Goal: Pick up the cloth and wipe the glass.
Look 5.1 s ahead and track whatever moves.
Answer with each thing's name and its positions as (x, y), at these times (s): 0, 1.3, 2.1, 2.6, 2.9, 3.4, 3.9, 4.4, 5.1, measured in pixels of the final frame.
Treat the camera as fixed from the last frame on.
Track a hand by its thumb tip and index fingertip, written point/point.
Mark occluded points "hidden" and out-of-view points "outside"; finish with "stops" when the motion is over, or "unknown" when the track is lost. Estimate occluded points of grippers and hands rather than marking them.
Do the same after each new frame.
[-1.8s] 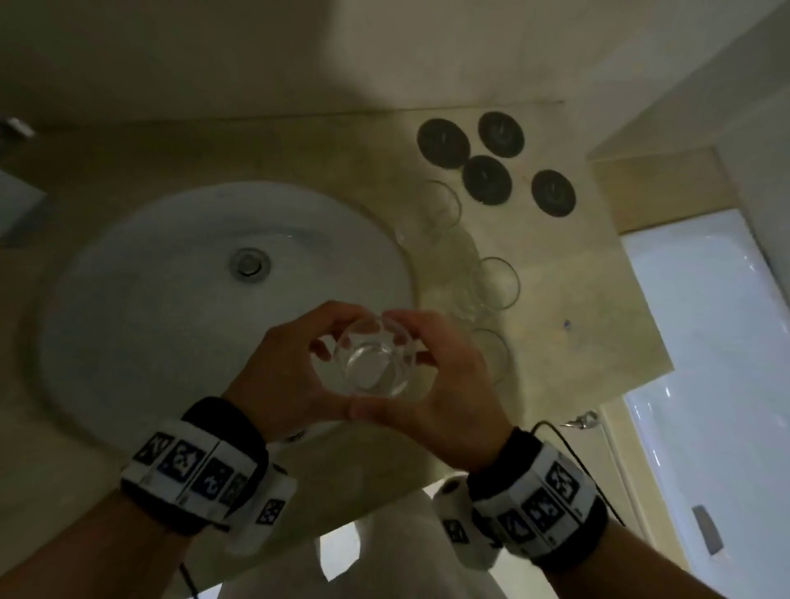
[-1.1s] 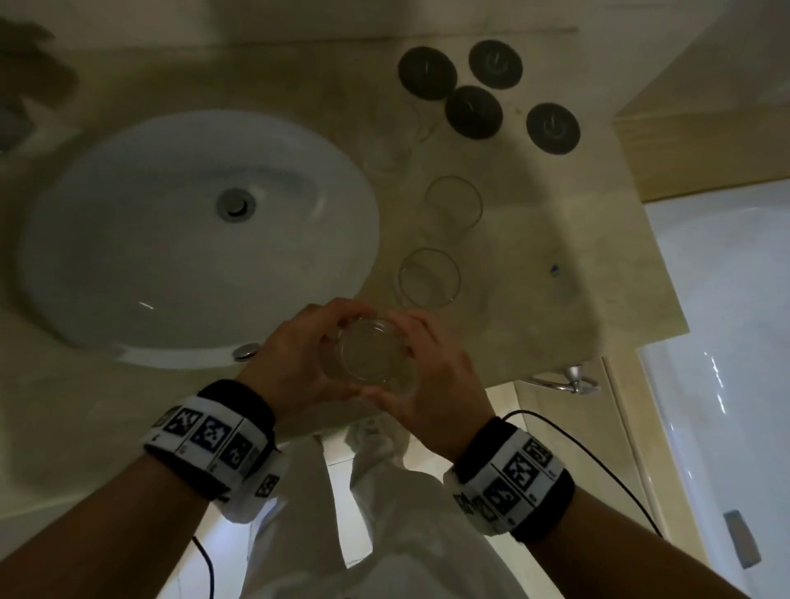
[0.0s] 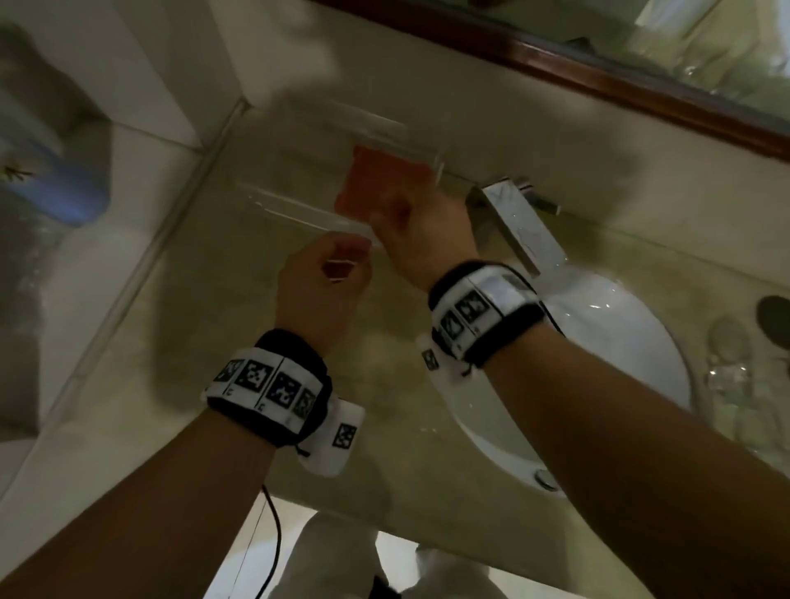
orange-red cloth: (377, 183) (522, 315) (604, 461) (640, 347) (664, 273) (727, 206) outside outside outside
left hand: (364, 257)/(370, 246) (565, 337)/(567, 320) (638, 479)/(680, 490) (760, 380)/(743, 354) outside outside outside unknown
right hand: (374, 208)/(381, 209) (536, 374)/(533, 352) (692, 565)/(740, 514) (763, 453)/outside outside outside outside unknown

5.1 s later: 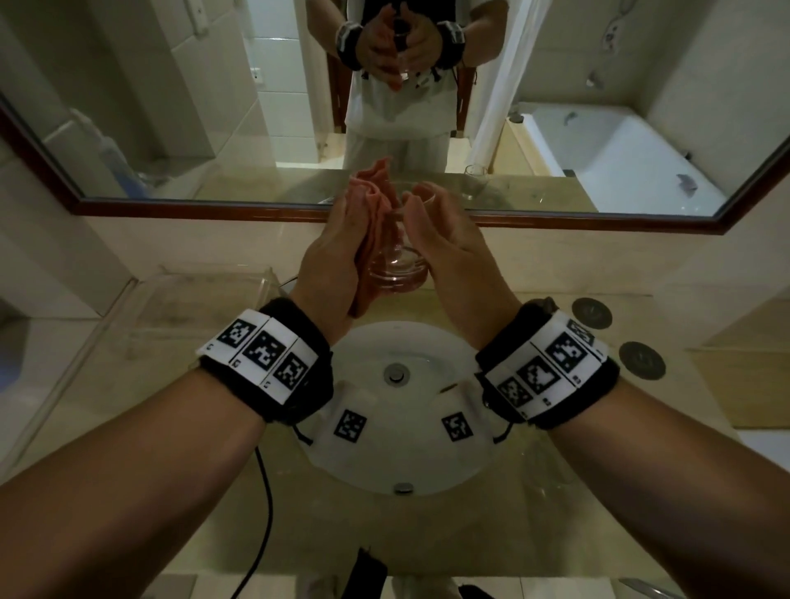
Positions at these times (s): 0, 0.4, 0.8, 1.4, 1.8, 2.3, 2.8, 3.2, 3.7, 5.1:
clear drinking glass: (400, 245) (396, 242) (394, 240) (431, 220) (429, 216) (434, 208) (425, 216) (426, 215) (428, 257) (427, 260)
orange-red cloth: (374, 232) (377, 231) (368, 232) (398, 215) (392, 212) (387, 231) (377, 251) (375, 254) (400, 266) (381, 281)
left hand: (363, 191)/(391, 195) (362, 192)/(395, 210) (353, 183)/(392, 199) (391, 169)/(418, 184) (387, 154)/(425, 175) (376, 170)/(431, 190) (358, 195)/(429, 209) (359, 188)/(408, 206) (410, 235)/(428, 249) (385, 250)/(402, 260)
right hand: (403, 202)/(400, 194) (361, 237)/(415, 211) (392, 231)/(414, 207) (387, 243)/(441, 173) (402, 242)/(427, 160) (395, 246)/(425, 167) (385, 261)/(421, 176) (387, 254)/(437, 172) (411, 283)/(410, 209) (424, 291)/(429, 250)

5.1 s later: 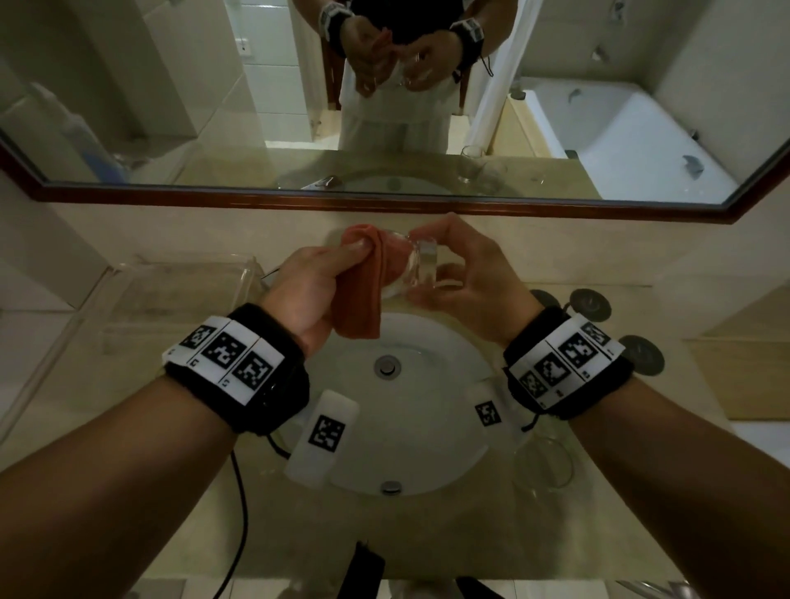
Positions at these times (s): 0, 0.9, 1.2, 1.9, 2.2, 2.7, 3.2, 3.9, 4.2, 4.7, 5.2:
clear drinking glass: (405, 263) (420, 268) (427, 272) (423, 265) (426, 274) (454, 279) (474, 285) (533, 318) (530, 325) (590, 282) (543, 291)
orange-red cloth: (360, 280) (374, 286) (380, 287) (373, 283) (379, 286) (402, 291) (420, 296) (410, 320) (427, 321) (462, 315) (455, 317)
left hand: (365, 247)/(383, 256) (377, 253)/(396, 266) (387, 249)/(401, 260) (376, 244)/(390, 254) (381, 247)/(400, 260) (405, 255)/(424, 267) (421, 260)/(441, 268) (411, 279)/(411, 283) (435, 285)/(443, 300) (470, 296)/(475, 296) (456, 298)/(459, 299)
right hand: (408, 291)/(414, 246) (420, 299)/(423, 250) (433, 251)/(427, 262) (418, 291)/(428, 244) (431, 263)/(431, 258) (450, 281)/(454, 261) (468, 304)/(474, 267) (526, 313)/(538, 283) (520, 320)/(543, 311) (582, 279)/(597, 256) (541, 302)/(538, 277)

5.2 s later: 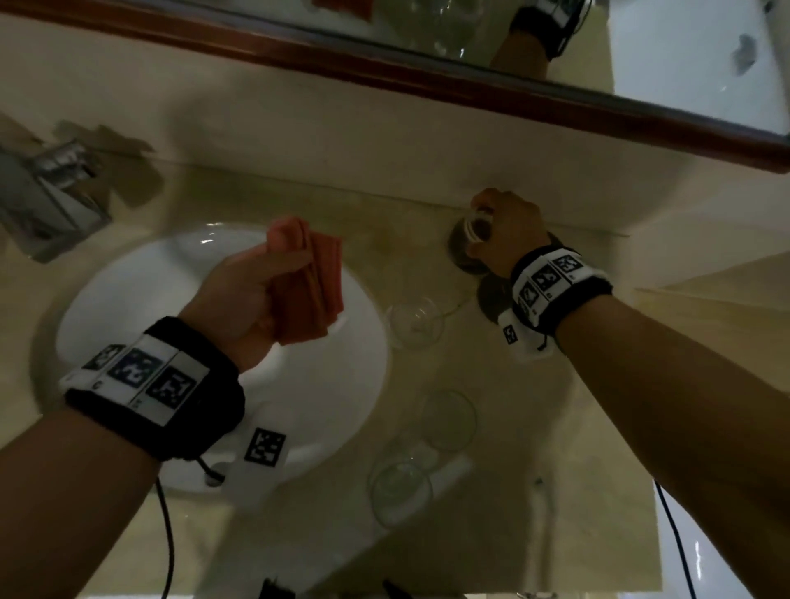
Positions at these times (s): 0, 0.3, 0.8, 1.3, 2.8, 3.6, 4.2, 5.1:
clear drinking glass: (416, 321) (416, 321) (416, 321) (405, 292) (25, 290) (47, 212) (24, 210) outside
orange-red cloth: (305, 280) (336, 265) (364, 270) (294, 297) (65, 280) (25, 206) (43, 226) outside
left hand: (304, 252)/(324, 246) (339, 236)/(356, 235) (375, 245)/(381, 242) (287, 279)/(307, 244) outside/(115, 213) outside/(47, 123) outside/(91, 168) outside
right hand: (468, 251)/(476, 210) (471, 246)/(483, 207) (408, 309)/(419, 251) (386, 323)/(395, 249) outside/(39, 196) outside/(109, 119) outside/(84, 119) outside

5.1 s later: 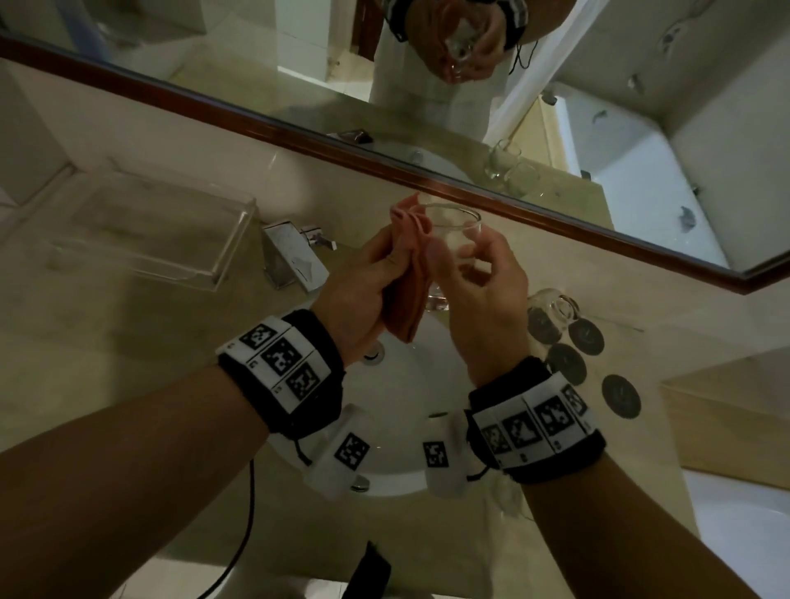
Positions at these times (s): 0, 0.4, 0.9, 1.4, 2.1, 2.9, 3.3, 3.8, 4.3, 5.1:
clear drinking glass: (447, 256) (445, 261) (453, 257) (451, 253) (447, 268) (452, 284) (442, 288) (453, 292) (455, 293) (482, 303)
orange-red cloth: (407, 267) (404, 267) (411, 268) (411, 267) (400, 284) (415, 308) (396, 302) (406, 305) (411, 299) (440, 302)
left hand: (412, 235)/(429, 222) (402, 232)/(433, 226) (409, 233)/(431, 227) (403, 231)/(435, 228) (394, 227)/(459, 245) (425, 271)/(449, 282) (405, 267)/(420, 277) (414, 272)/(430, 275) (417, 266)/(438, 275) (446, 268)/(471, 280)
right hand: (431, 233)/(453, 225) (454, 220)/(434, 235) (434, 238)/(456, 238) (480, 242)/(462, 241) (420, 285)/(426, 242) (453, 314)/(441, 244) (446, 260)/(442, 279) (440, 328)/(453, 272) (445, 320)/(457, 279) (474, 328)/(486, 287)

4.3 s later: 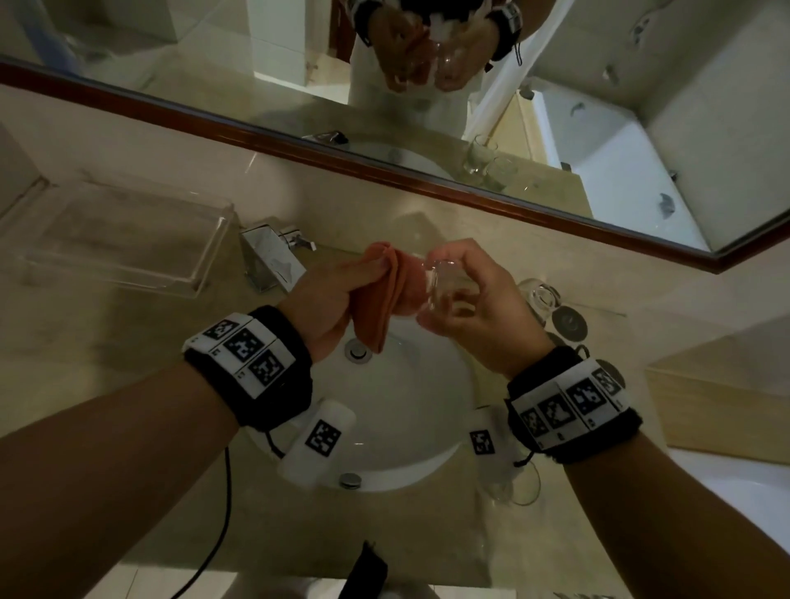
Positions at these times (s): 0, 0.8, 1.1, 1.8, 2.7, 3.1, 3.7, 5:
clear drinking glass: (426, 284) (453, 292) (453, 293) (487, 297) (634, 312) (594, 311) (583, 314) (583, 314)
clear drinking glass: hidden hidden hidden hidden hidden hidden (560, 416) (485, 315)
orange-red cloth: (384, 293) (414, 294) (419, 296) (449, 298) (578, 308) (572, 304) (526, 317) (440, 346)
left hand: (387, 260)/(409, 267) (418, 261)/(442, 271) (422, 260)/(446, 272) (449, 264)/(473, 276) (585, 300)/(589, 296) (577, 296)/(573, 297) (524, 307)/(519, 310) (424, 303)/(474, 311)
right hand: (418, 311)/(428, 270) (447, 318)/(457, 277) (463, 275)/(456, 278) (499, 272)/(485, 281) (621, 312)/(645, 296) (581, 311)/(598, 293) (581, 351)/(593, 327) (452, 339)/(481, 282)

